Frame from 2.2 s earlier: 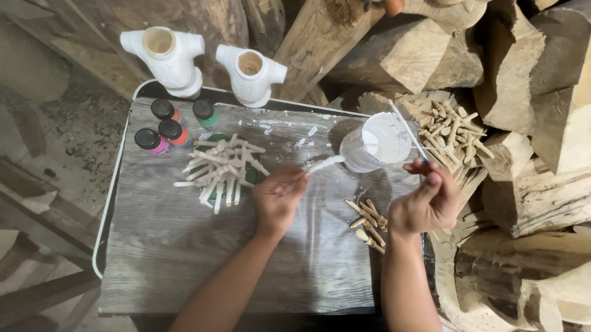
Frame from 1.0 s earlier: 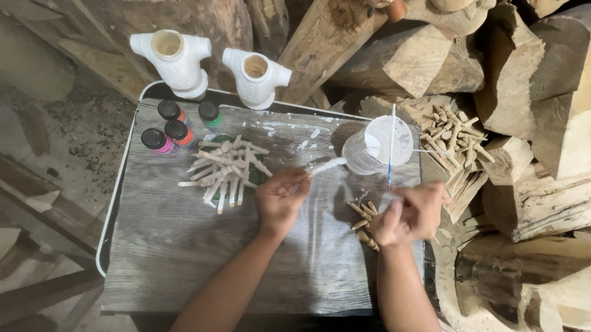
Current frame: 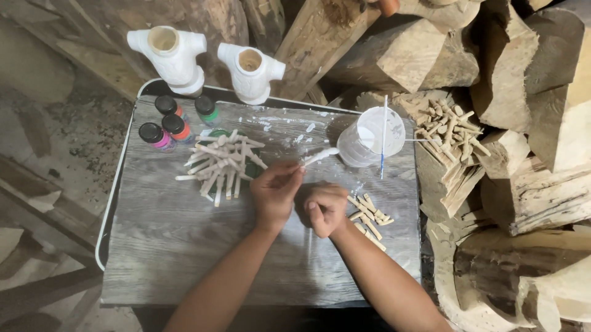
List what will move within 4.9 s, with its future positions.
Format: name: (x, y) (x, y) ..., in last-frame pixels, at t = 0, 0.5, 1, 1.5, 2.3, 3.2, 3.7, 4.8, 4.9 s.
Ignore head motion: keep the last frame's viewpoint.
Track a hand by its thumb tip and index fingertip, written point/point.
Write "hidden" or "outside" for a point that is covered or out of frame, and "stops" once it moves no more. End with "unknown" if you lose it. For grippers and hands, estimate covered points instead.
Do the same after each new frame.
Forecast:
white-painted carved wooden limb: (318, 157) (280, 149) (207, 142) (220, 150) stops
left hand: (303, 171)/(297, 168) (257, 166)/(250, 161) (184, 152)/(179, 151) (198, 160)/(194, 156) (196, 160)/(194, 157) (309, 191)/(307, 186) (304, 189)/(309, 182) (309, 189)/(310, 186) (309, 189)/(310, 186)
right hand: (307, 201)/(307, 215) (307, 198)/(308, 215) (306, 196)/(305, 212) (306, 194)/(305, 208) (306, 192)/(302, 207) (313, 181)/(308, 175) (311, 179)/(311, 166) (377, 222)/(372, 213) (372, 228)/(367, 219)

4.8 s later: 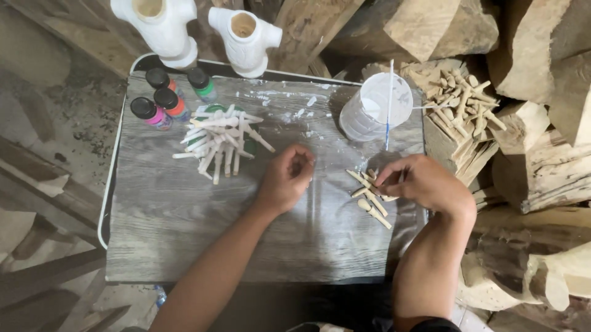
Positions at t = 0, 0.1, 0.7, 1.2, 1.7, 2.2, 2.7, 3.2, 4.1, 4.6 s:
thin paintbrush with blue and white handle: (390, 105) (390, 105) (390, 105) (390, 105) (390, 105) (390, 105) (390, 105) (390, 105) (401, 115) (408, 109)
carved wooden leg with bent foot: (373, 200) (373, 200) (371, 202) (349, 180) (328, 173) (332, 165) (337, 159) (337, 158) (338, 155) (338, 153)
left hand: (310, 165)/(311, 162) (310, 165)/(312, 162) (309, 167)/(312, 162) (311, 168)/(314, 164) (318, 171)/(317, 163) (320, 175)/(322, 166) (321, 175)/(322, 169) (321, 173)/(322, 167) (323, 171)/(323, 159) (322, 171)/(322, 159)
right hand: (382, 197)/(376, 188) (376, 203)/(372, 194) (363, 203)/(359, 196) (351, 176)/(348, 167) (334, 168)/(330, 156) (344, 158)/(343, 148) (371, 165)/(382, 165) (378, 159)/(387, 116) (431, 116)/(422, 114) (447, 107)/(437, 108)

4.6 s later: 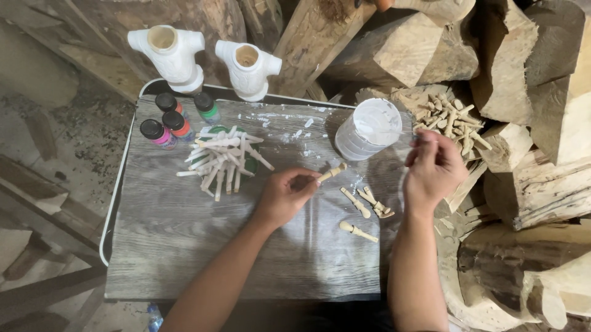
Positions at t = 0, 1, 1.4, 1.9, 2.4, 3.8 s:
right hand: (429, 130)/(420, 131) (415, 131)/(411, 135) (416, 133)/(411, 131) (428, 135)/(421, 137) (432, 138)/(419, 138) (425, 141)/(413, 141)

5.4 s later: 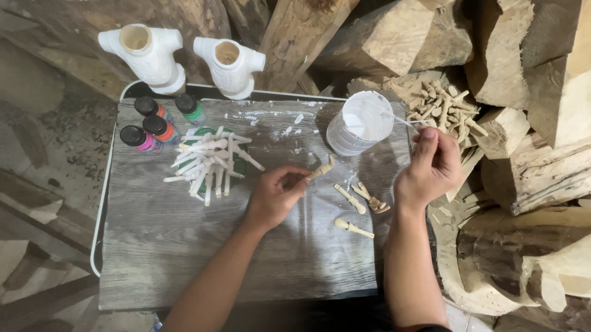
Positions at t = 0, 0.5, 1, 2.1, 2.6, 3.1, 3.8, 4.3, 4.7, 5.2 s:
thin paintbrush with blue and white handle: (399, 120) (388, 128) (384, 126) (358, 153) (363, 153) (363, 151) (361, 151) (362, 156) (356, 155) (358, 153)
carved wooden leg with bent foot: (321, 170) (321, 169) (320, 169) (305, 172) (309, 165) stops
left hand: (308, 184)/(308, 176) (307, 186)/(307, 176) (307, 183)/(306, 171) (300, 172)/(302, 162) (302, 176)/(296, 168) stops
right hand: (432, 129)/(422, 130) (430, 135)/(418, 138) (424, 128)/(411, 129) (429, 146)/(409, 148) (433, 137)/(409, 143) (432, 140)/(412, 144) (431, 142)/(416, 145) (428, 148)/(415, 150) (424, 146)/(409, 148) (424, 143)/(411, 146)

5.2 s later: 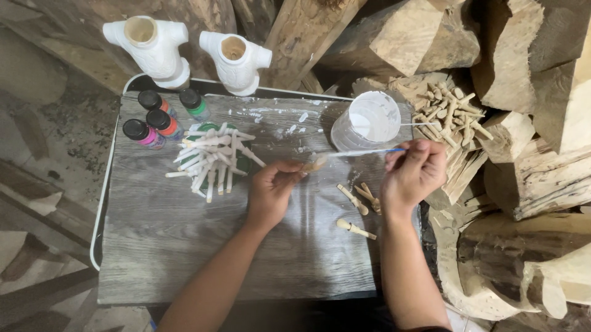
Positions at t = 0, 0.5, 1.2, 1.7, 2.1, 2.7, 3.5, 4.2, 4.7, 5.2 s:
thin paintbrush with blue and white handle: (363, 153) (367, 153) (365, 152) (362, 160) (360, 160) (368, 153) (367, 155) (364, 154) (374, 157) (409, 133)
right hand: (431, 145)/(417, 148) (436, 148)/(421, 151) (437, 148)/(422, 151) (435, 148)/(421, 151) (432, 148)/(417, 152) (436, 149)/(421, 153) (440, 151)/(424, 155) (431, 149)/(419, 153) (443, 151)/(422, 156) (478, 162)/(467, 157)

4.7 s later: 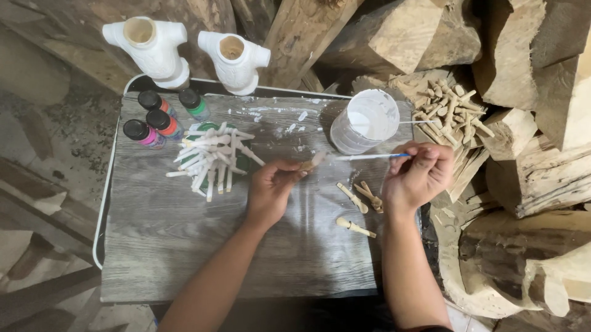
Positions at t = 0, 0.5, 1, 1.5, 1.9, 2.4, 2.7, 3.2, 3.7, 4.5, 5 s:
thin paintbrush with blue and white handle: (373, 157) (407, 133) (381, 127) (403, 126) (391, 129) (394, 130) (404, 128) (407, 130) (363, 150) (368, 151) (363, 148)
right hand: (441, 150)/(421, 155) (476, 161)/(465, 156) (406, 121)/(402, 127) (461, 131)/(438, 133) (433, 126)/(421, 132) (439, 129)/(424, 133) (472, 137)/(448, 137) (481, 140)/(454, 141) (421, 134)/(404, 142) (416, 136)/(400, 145) (424, 134)/(409, 142)

